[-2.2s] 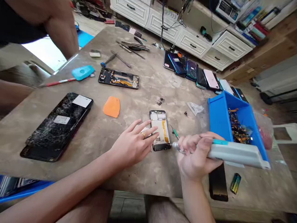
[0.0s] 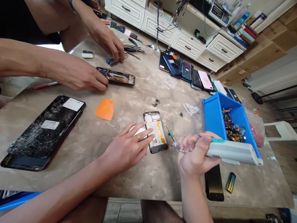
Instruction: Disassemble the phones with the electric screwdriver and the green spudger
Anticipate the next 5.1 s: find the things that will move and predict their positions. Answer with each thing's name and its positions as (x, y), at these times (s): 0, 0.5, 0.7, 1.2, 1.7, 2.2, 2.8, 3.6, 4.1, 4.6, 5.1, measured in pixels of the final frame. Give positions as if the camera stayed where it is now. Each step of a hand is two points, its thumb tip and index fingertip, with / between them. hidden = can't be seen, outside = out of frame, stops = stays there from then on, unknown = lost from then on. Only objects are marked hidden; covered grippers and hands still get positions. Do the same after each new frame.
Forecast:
white electric screwdriver: (222, 151) (218, 152) (216, 160) (221, 162) (220, 162) (219, 162) (213, 163) (216, 145) hidden (217, 172) (214, 124)
phone frame with silver midplate: (155, 131) (156, 131) (155, 132) (155, 132) (155, 131) (155, 131) (155, 132) (156, 132) (156, 133) (155, 132) (144, 137)
left hand: (148, 144)/(155, 137) (148, 145)/(155, 137) (148, 145)/(155, 137) (148, 145)/(155, 138) (148, 145)/(155, 137) (148, 145)/(155, 137) (148, 144)/(155, 137) (146, 143)/(155, 138) (146, 144)/(155, 138) (146, 144)/(155, 138) (140, 148)/(140, 144)
right hand: (205, 133)/(204, 138) (194, 134)/(195, 139) (203, 140)/(202, 144) (213, 144)/(207, 147) (212, 146)/(208, 149) (212, 145)/(207, 148) (198, 147)/(198, 148) (209, 129)/(202, 136) (191, 153)/(191, 155) (195, 152)/(192, 154) (196, 125)/(195, 120)

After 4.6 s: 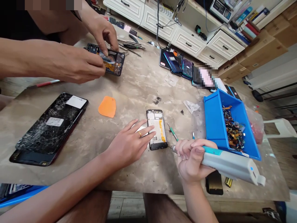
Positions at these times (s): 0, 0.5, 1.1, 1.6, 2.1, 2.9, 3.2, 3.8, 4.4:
white electric screwdriver: (218, 160) (209, 122) (189, 116) stops
green spudger: (174, 134) (174, 134) (174, 134) (173, 134) (166, 129) (153, 122) (160, 121) (173, 120) (186, 142)
phone frame with silver midplate: (157, 129) (146, 134) (146, 132) (151, 107) (147, 101) (85, 117) (129, 155) (151, 148) (150, 134)
left hand: (148, 141)/(156, 135) (142, 145)/(142, 140) (135, 135)/(151, 126) (152, 110)/(148, 108) (149, 103)/(145, 101) (56, 130)/(90, 105) (103, 155)/(136, 146) (136, 162)/(158, 150) (145, 138)/(155, 138)
right hand: (196, 147)/(193, 149) (196, 122)/(196, 117) (184, 120)/(184, 116) (176, 138)/(175, 140) (168, 155)/(166, 155) (156, 128)/(153, 131) (166, 146)/(160, 147) (173, 117)/(172, 119) (183, 135)/(186, 138)

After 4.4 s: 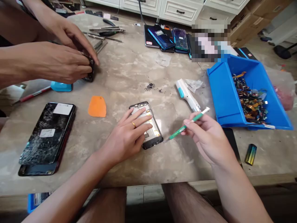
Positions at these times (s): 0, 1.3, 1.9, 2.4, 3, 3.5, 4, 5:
green spudger: (187, 126) (183, 144) (149, 119) (156, 122) (170, 145) (173, 135) (177, 125) hidden
left hand: (142, 131)/(153, 129) (148, 148)/(147, 137) (148, 146)/(148, 137) (148, 146)/(149, 141) (143, 146)/(148, 148) (148, 145)/(150, 137) (148, 144)/(150, 140) (147, 144)/(149, 140)
right hand: (183, 119)/(188, 121) (177, 144)/(175, 144) (143, 126)/(152, 127) (149, 123)/(156, 128) (159, 148)/(156, 147) unknown

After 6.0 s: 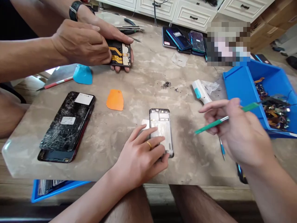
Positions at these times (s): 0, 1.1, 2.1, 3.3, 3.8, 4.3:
green spudger: (225, 119) (173, 138) (168, 145) hidden hidden outside
phone frame with silver midplate: (161, 133) (157, 142) (157, 146) (156, 141) stops
left hand: (165, 150)/(162, 153) (160, 157)/(162, 152) (159, 162)/(162, 155) (159, 158)/(163, 150) stops
right hand: (227, 100)/(201, 112) (170, 134)/(155, 132) (161, 132)/(152, 127) unknown

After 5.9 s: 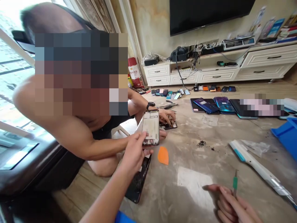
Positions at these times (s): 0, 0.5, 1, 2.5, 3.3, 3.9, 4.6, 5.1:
green spudger: hidden hidden (236, 189) (236, 190) (225, 191) (236, 186) (263, 188) (253, 185)
phone frame with silver midplate: (151, 128) (160, 92) hidden hidden hidden hidden hidden hidden
phone with cracked screen: (140, 175) (140, 175) (139, 182) (152, 171) (202, 196) (206, 192) stops
black phone back cover: (134, 195) (134, 195) (134, 195) (134, 195) (134, 195) (143, 175) (165, 172) (165, 172)
left hand: (150, 130)/(150, 135) (171, 98)/(170, 103) (152, 147)/(153, 154) (151, 176)/(150, 167) (189, 190)/(189, 218) (147, 185)/(135, 172) (188, 193)/(192, 189) (185, 182)/(190, 175)

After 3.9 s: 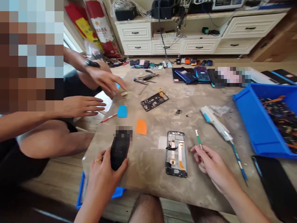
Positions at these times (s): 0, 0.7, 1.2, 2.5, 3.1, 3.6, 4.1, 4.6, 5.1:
white electric screwdriver: (217, 124) (217, 124) (217, 124) (214, 150) (187, 148) (191, 161) (195, 155) (192, 162) (179, 189)
green spudger: (200, 142) (219, 140) (211, 139) (188, 145) stops
black phone back cover: (121, 149) (142, 142) stops
left hand: (124, 157)/(112, 148) (162, 155)/(165, 151) (160, 147)/(164, 140) (157, 163)/(160, 158) (158, 162)/(161, 157) (157, 161)/(160, 157) (158, 161)/(162, 158) stops
right hand: (196, 146)/(192, 153) (209, 139)/(199, 141) (204, 134)/(209, 145) (202, 152)/(212, 140) (189, 151)/(182, 140) (187, 151)/(186, 158) (180, 145)/(184, 158) (179, 153)/(181, 165) (164, 195)/(173, 200)

